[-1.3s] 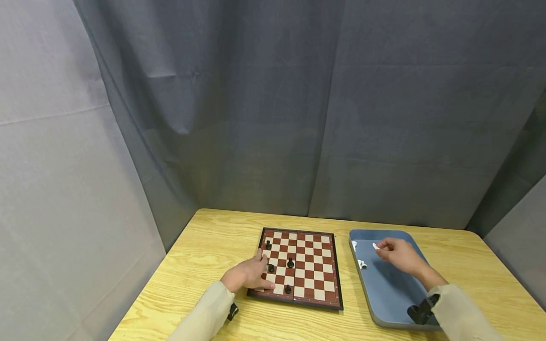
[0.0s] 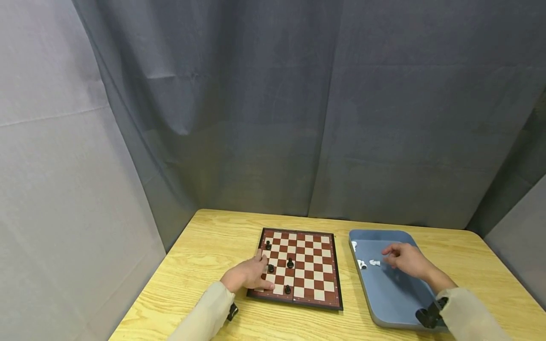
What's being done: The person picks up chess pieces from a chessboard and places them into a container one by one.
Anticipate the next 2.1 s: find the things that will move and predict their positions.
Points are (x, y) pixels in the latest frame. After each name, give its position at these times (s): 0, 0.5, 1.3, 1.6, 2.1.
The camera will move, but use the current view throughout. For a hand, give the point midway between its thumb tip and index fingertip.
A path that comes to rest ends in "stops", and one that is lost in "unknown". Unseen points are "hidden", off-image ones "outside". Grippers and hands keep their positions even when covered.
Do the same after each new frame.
right hand: (387, 255) (375, 253) (355, 255) (347, 257) (333, 263)

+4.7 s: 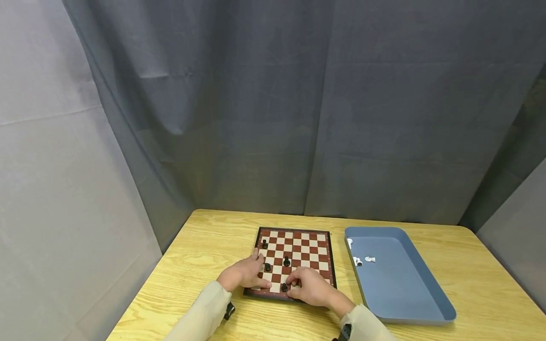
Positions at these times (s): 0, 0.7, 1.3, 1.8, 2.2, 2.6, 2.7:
small black chess piece: (284, 287) (284, 287) (284, 287) (286, 286) (293, 282) (306, 275) (309, 273)
right hand: (292, 285) (291, 285) (291, 285) (293, 285) (299, 282) (311, 274) (314, 272)

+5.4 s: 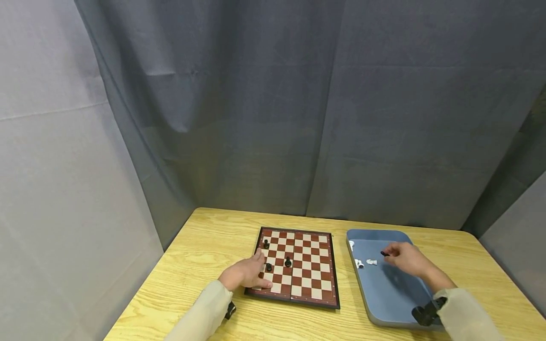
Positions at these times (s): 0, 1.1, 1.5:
small black chess piece: (385, 253) (377, 265) hidden
right hand: (388, 254) (377, 251) (361, 249)

